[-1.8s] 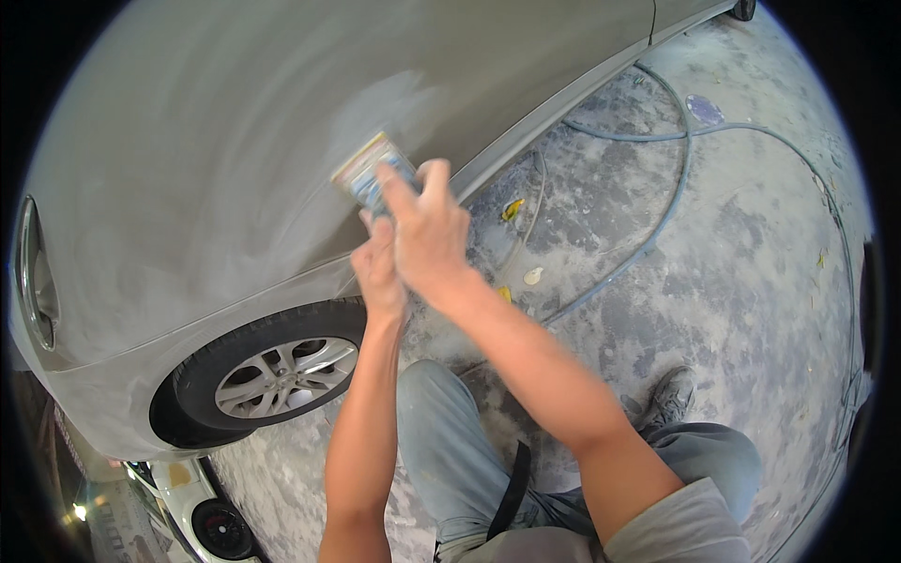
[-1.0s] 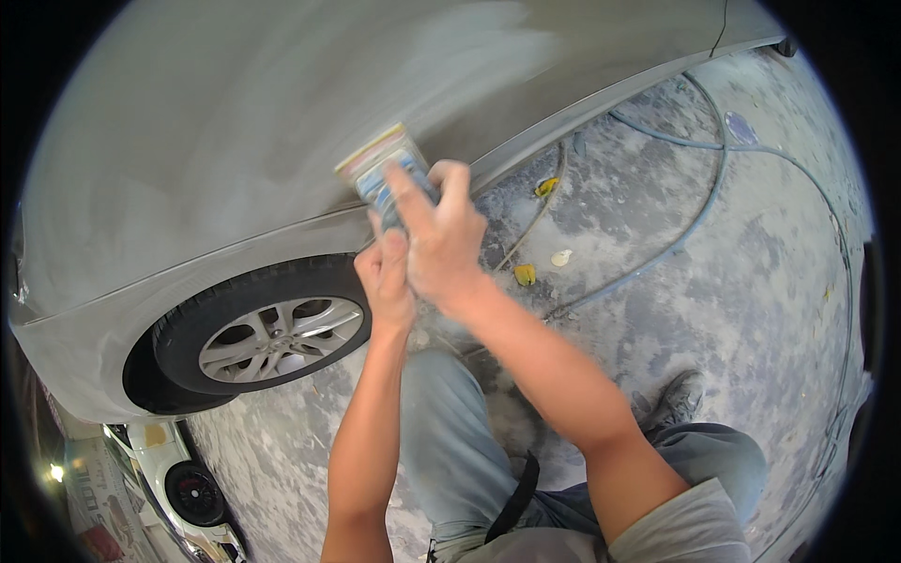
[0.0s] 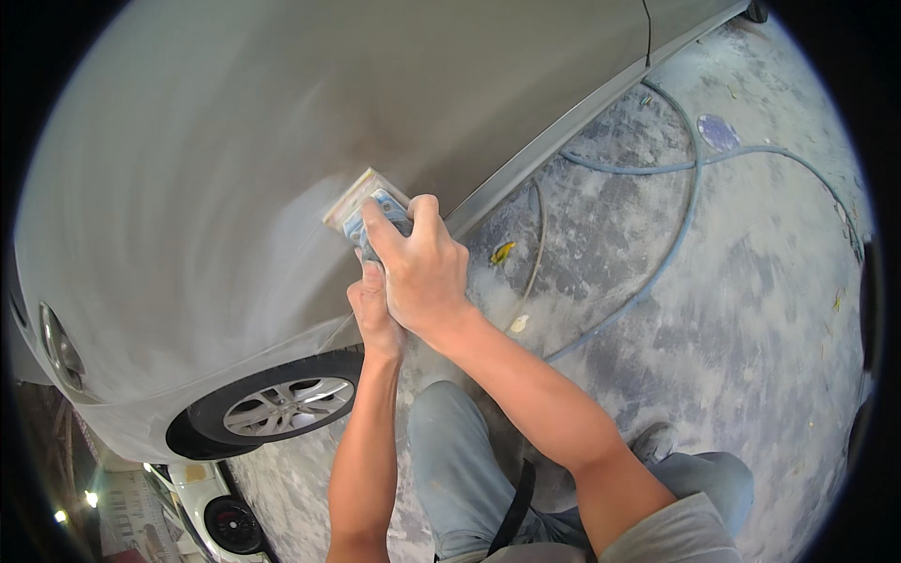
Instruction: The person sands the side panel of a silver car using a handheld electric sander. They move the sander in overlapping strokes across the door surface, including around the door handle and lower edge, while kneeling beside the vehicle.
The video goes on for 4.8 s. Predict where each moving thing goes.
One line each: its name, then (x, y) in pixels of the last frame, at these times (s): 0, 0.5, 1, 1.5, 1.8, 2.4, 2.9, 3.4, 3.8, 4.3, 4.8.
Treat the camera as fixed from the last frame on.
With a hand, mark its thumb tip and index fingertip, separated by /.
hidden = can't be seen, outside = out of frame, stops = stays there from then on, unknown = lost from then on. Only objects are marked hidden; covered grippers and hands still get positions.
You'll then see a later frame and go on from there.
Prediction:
blue handheld sander with rectangular pad: (372, 211) (523, 78) (416, 184) (417, 171) (447, 138) (481, 112) (459, 131) (353, 248) (498, 102) (327, 295) (435, 162)
left hand: (362, 265)/(398, 255) (516, 113)/(528, 132) (404, 237)/(417, 209) (419, 232)/(430, 208) (446, 195)/(469, 183) (479, 167)/(494, 160) (463, 184)/(475, 168) (377, 292)/(370, 268) (505, 147)/(520, 164) (359, 307)/(386, 296) (438, 225)/(468, 224)
right hand: (374, 257)/(370, 209) (532, 103)/(539, 67) (413, 219)/(408, 177) (422, 217)/(414, 170) (454, 183)/(451, 133) (483, 148)/(492, 107) (466, 177)/(466, 139) (363, 280)/(339, 249) (491, 135)/(506, 91) (333, 325)/(306, 301) (442, 206)/(430, 154)

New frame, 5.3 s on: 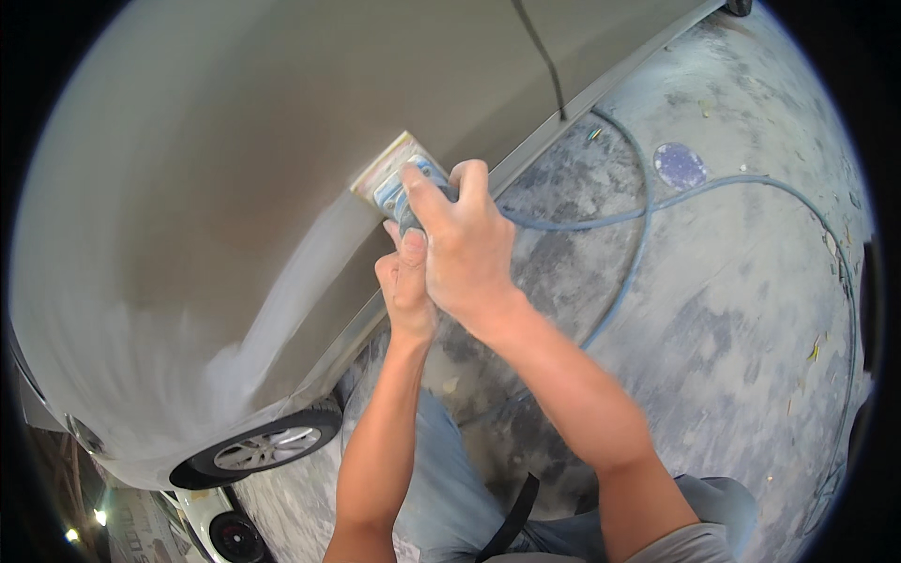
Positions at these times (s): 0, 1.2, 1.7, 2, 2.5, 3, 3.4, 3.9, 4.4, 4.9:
blue handheld sander with rectangular pad: (404, 183) (513, 78) (498, 92) (390, 199) (486, 94) (364, 240) (413, 181) (321, 298) (316, 288) (293, 339)
left hand: (400, 237)/(434, 240) (527, 107)/(546, 126) (501, 127)/(520, 135) (384, 254)/(385, 219) (461, 134)/(483, 134) (382, 288)/(377, 253) (430, 230)/(453, 239) (350, 346)/(365, 339) (346, 338)/(361, 322) (306, 391)/(323, 365)
right hand: (409, 229)/(408, 176) (528, 114)/(536, 78) (503, 124)/(521, 97) (392, 236)/(383, 191) (481, 137)/(493, 97) (370, 272)/(357, 235) (408, 219)/(427, 164) (337, 327)/(311, 302) (325, 322)/(310, 285) (294, 367)/(259, 348)

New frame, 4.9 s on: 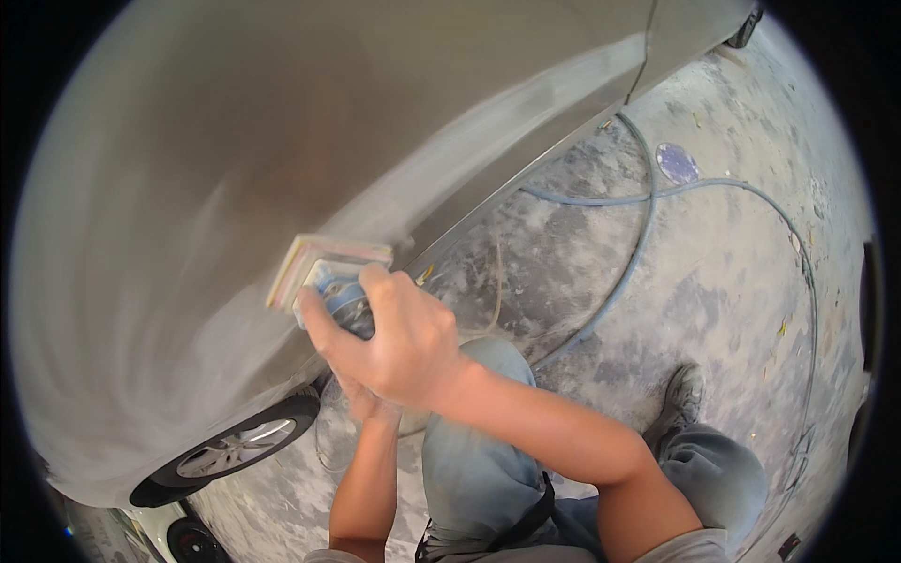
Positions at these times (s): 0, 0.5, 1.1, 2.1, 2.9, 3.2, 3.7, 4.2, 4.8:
blue handheld sander with rectangular pad: (335, 289) (519, 116) (619, 66) outside outside outside (626, 50) (625, 43) hidden
left hand: (346, 364)/(356, 329) (519, 171)/(538, 203) (619, 95)/(610, 116) (641, 28)/(632, 57) outside/(644, 10) (649, 36)/(633, 50) (639, 85)/(638, 126) (637, 77)/(629, 98) outside
right hand: (345, 326)/(305, 293) (532, 167)/(544, 97) (633, 93)/(638, 58) (652, 23)/outside outside (652, 27)/outside (636, 82)/(644, 44) (635, 71)/(645, 39) unknown

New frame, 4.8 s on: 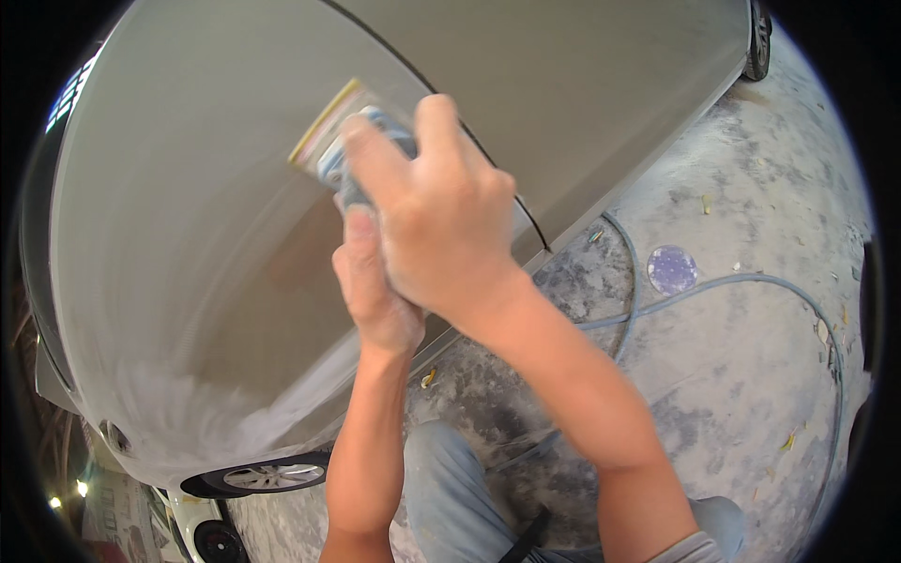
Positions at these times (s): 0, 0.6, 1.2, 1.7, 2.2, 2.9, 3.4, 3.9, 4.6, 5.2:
blue handheld sander with rectangular pad: (352, 146) (256, 277) (197, 334) (242, 290) (199, 400) (190, 394) (207, 346) (297, 197) (221, 407) (259, 349)
left hand: (341, 217)/(393, 171) (264, 341)/(288, 299) (210, 392)/(229, 358) (272, 348)/(310, 327) (228, 439)/(229, 414) (214, 441)/(211, 405) (238, 405)/(248, 357) (319, 243)/(381, 291) (247, 444)/(249, 410) (280, 407)/(305, 368)
right hand: (374, 185)/(372, 142) (276, 322)/(247, 281) (213, 375)/(182, 354) (248, 328)/(216, 293) (206, 430)/(178, 416) (204, 426)/(169, 418) (218, 394)/(183, 373) (311, 235)/(283, 178) (231, 438)/(200, 432) (271, 388)/(238, 370)

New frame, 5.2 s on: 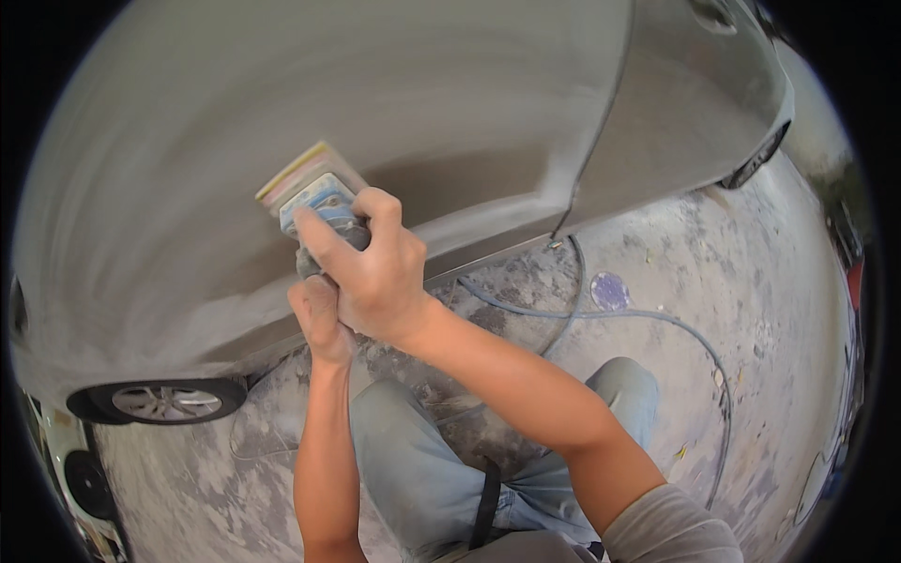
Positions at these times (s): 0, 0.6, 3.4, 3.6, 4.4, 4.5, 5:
blue handheld sander with rectangular pad: (318, 205) (560, 160) (418, 201) (478, 205) (255, 283) (235, 296) (234, 290)
left hand: (307, 288)/(340, 252) (572, 201)/(529, 232) unknown
right hand: (313, 258)/(303, 214) (530, 170)/(585, 148) (391, 225)/(445, 201) (436, 204)/(497, 194) (254, 314)/(255, 288) (243, 326)/(229, 303) (236, 325)/(222, 304)

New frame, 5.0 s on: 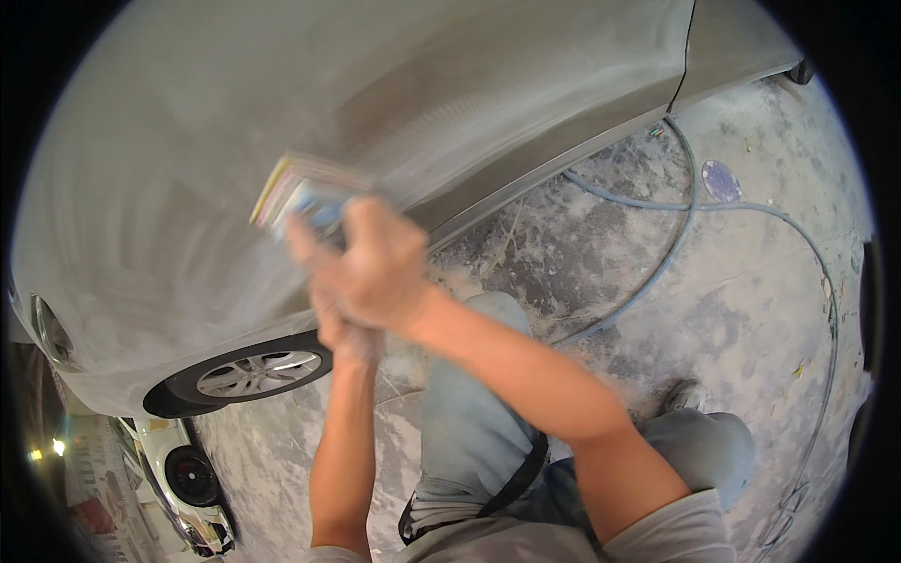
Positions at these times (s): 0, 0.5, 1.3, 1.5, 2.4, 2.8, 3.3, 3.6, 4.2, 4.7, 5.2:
blue handheld sander with rectangular pad: (310, 205) (441, 99) (361, 138) (337, 175) (557, 31) (405, 39) (331, 101) (543, 6) (236, 265) (270, 206) (278, 77)
left hand: (315, 278)/(335, 242) (430, 186)/(442, 167) (369, 207)/(401, 203) (339, 235)/(369, 204) (546, 85)/(544, 102) (397, 129)/(424, 111) (359, 182)/(362, 148) (551, 73)/(546, 119) (295, 269)/(318, 268) (311, 259)/(338, 247) (332, 169)/(375, 192)
right hand: (318, 246)/(293, 215) (414, 150)/(438, 90) (373, 179)/(368, 130) (346, 211)/(322, 167) (527, 55)/(577, 16) (414, 94)/(422, 19) (358, 134)/(332, 75) (523, 39)/outside (262, 304)/(210, 288) (296, 250)/(239, 222) (275, 151)/(207, 82)

